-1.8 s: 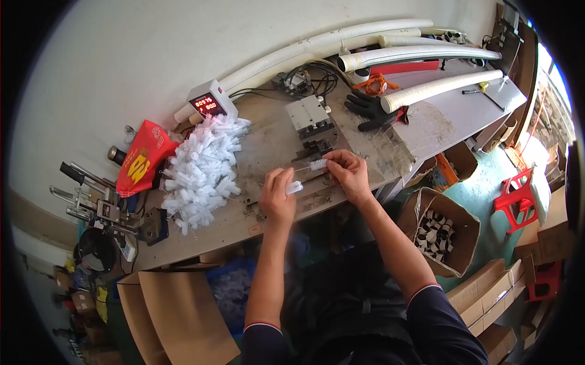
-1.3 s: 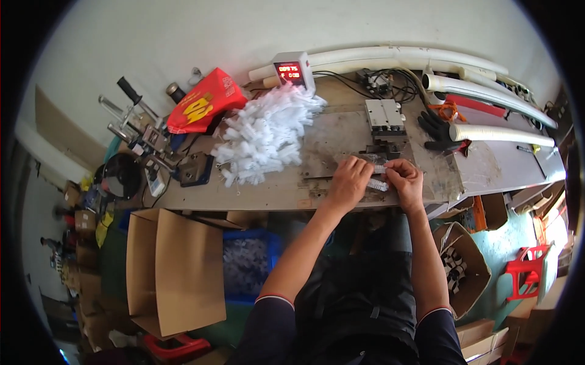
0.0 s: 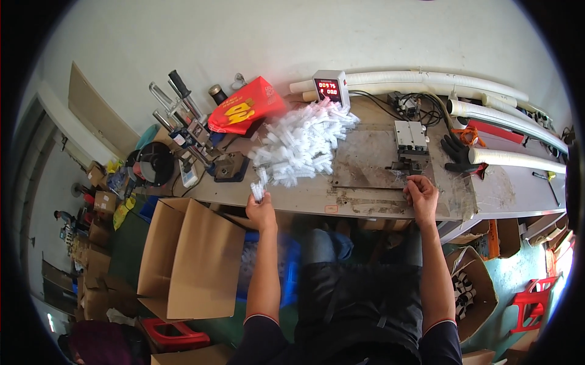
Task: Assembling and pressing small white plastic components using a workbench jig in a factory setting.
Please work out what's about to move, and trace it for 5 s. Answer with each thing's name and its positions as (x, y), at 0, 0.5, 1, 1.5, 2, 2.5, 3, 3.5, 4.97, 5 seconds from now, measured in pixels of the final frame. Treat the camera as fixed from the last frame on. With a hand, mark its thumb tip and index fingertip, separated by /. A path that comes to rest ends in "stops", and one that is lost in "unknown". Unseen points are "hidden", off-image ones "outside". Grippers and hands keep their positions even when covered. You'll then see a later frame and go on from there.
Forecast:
bunch of small white brushes: (258, 191) (281, 193) (309, 208) (383, 188) (382, 183) (369, 166) (372, 167) (369, 165) (382, 177) (381, 179)
small white wire-stem brush: hidden hidden (308, 190) (397, 177) (404, 176) (407, 174) (408, 173) (407, 171) (401, 167) (401, 168)
left hand: (267, 193)/(263, 190) (294, 195)/(289, 193) (320, 207)/(313, 204) (393, 199)/(391, 195) (391, 190)/(389, 189) (372, 167)/(367, 165) (375, 168)/(370, 166) (371, 170)/(368, 165) (377, 178)/(381, 171) (376, 178)/(380, 172)
right hand: (411, 181)/(407, 179) (410, 182)/(408, 180) (408, 183)/(406, 180) (399, 189)/(399, 190) (405, 187)/(404, 190) (409, 184)/(409, 188) stops

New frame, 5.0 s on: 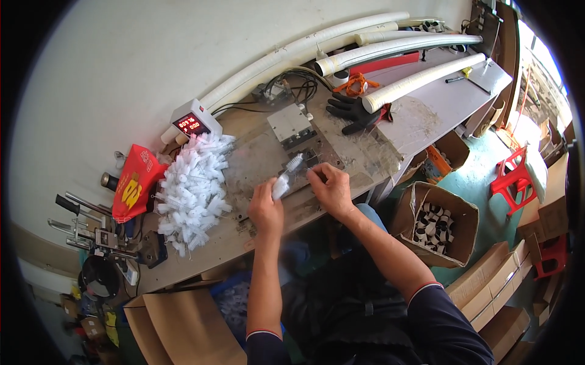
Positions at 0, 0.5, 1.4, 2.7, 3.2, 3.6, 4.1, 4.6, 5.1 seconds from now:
bunch of small white brushes: (280, 186) (282, 198) (310, 192) hidden hidden hidden hidden hidden hidden
small white wire-stem brush: (294, 162) (300, 171) (308, 179) hidden hidden hidden hidden hidden hidden
left hand: (275, 189)/(275, 181) (274, 194)/(276, 186) (295, 196)/(297, 185) (184, 274)/(179, 270) (185, 252)/(180, 247) (190, 247)/(182, 241) (186, 247)/(180, 241) (184, 249)/(177, 242) (170, 254)/(165, 243)

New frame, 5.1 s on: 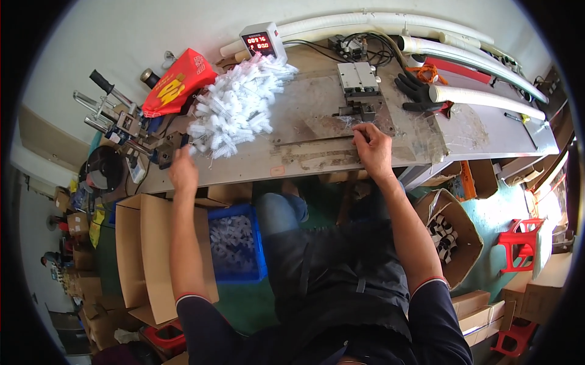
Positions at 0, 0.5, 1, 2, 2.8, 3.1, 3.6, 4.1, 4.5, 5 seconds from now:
small white wire-stem brush: (191, 150) (165, 154) (225, 137) (361, 117) (363, 119) (363, 119) (358, 117) (357, 114) (357, 115) (352, 114)
left hand: (189, 158)/(187, 147) (168, 161)/(165, 145) (325, 148)/(342, 138) (314, 116)/(315, 110) (315, 116)/(315, 111) (319, 113)/(317, 110) (336, 120)/(336, 115) (332, 119)/(334, 114) (335, 128)/(338, 122) (333, 123)/(336, 120)
right hand: (357, 133)/(355, 128) (355, 133)/(355, 130) (349, 159)/(350, 157) (364, 129)/(367, 133) (361, 122)/(366, 130) (361, 122)/(365, 131) (361, 120)/(365, 129) (369, 117)/(368, 121) (363, 121)/(363, 123) (363, 120)/(364, 124)

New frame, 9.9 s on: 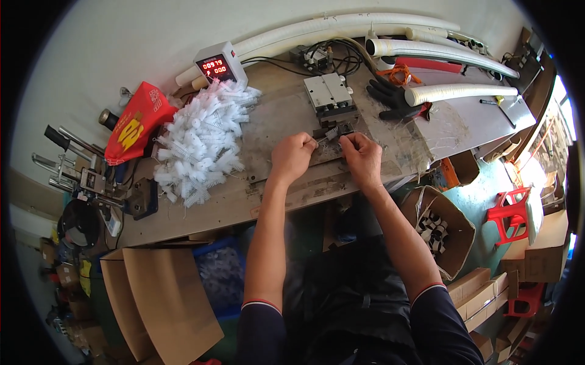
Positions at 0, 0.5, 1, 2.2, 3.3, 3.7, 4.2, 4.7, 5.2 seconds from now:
small white wire-stem brush: (331, 133) (331, 132) (332, 133) (327, 132) (334, 146) (338, 146) (333, 148) (319, 159) hidden
left hand: (312, 143)/(312, 147) (311, 145)/(309, 147) (314, 143)/(311, 145) (302, 147)/(303, 146) (305, 155)/(308, 149) (312, 157)/(314, 153) (315, 157)/(315, 154) (308, 171)/(308, 163) (288, 294)/(290, 294)
right hand: (343, 139)/(344, 142) (343, 139)/(343, 142) (343, 140)/(343, 143) (344, 140)/(344, 142) (344, 141)/(338, 138) (349, 139)/(341, 136) (344, 141)/(336, 137) (331, 149)/(324, 142) (337, 141)/(333, 137)

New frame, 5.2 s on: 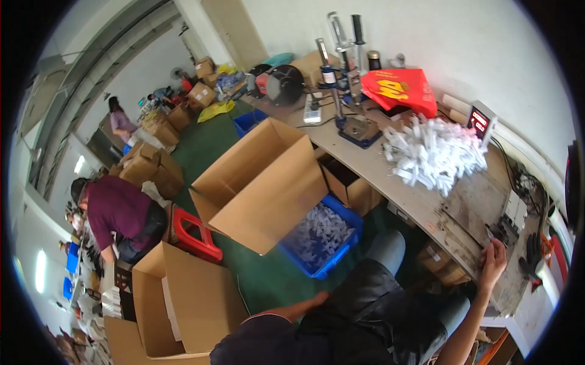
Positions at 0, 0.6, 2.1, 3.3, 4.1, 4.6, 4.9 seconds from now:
small white wire-stem brush: hidden hidden (336, 185) (366, 128) stops
hand press lever with black grip: (357, 29) (357, 29) (357, 29) (364, 44) (408, 109) (403, 115) (406, 109)
left hand: (340, 293)/(340, 295) (325, 299)/(326, 299) (333, 190)/(336, 191) (364, 131)/(365, 135) (363, 131)/(364, 131) stops
right hand: (494, 246)/(494, 242) (476, 251)/(475, 244) (470, 253)/(470, 249) (356, 23)/(357, 16) (404, 116)/(414, 111) (404, 122)/(409, 120) (405, 115)/(413, 112)

